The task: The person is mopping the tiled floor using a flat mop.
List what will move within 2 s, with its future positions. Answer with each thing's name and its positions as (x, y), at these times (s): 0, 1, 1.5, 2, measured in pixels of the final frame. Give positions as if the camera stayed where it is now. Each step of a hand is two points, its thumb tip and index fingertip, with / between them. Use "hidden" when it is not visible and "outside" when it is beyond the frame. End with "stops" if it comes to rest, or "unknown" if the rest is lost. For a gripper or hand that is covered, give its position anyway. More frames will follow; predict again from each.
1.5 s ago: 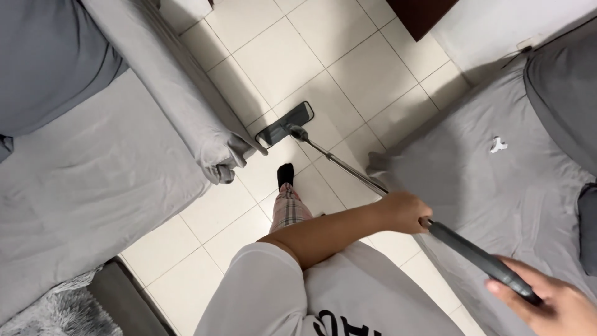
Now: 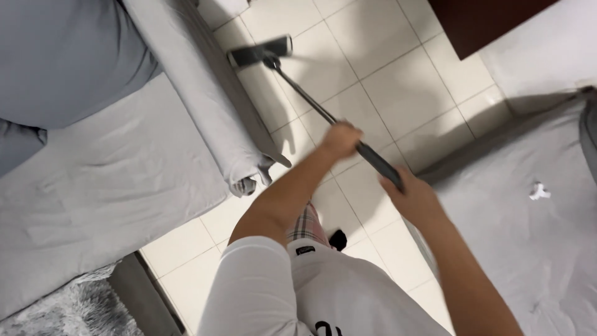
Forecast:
flat mop with dark handle: (312, 103) (325, 142) (281, 71) (401, 173)
left hand: (355, 143)/(355, 141) (375, 188)/(372, 189) (318, 115)/(314, 104) (482, 247)/(466, 235)
right hand: (383, 179)/(390, 174) (407, 238)/(417, 221) (332, 145)/(341, 133) (547, 309)/(554, 299)

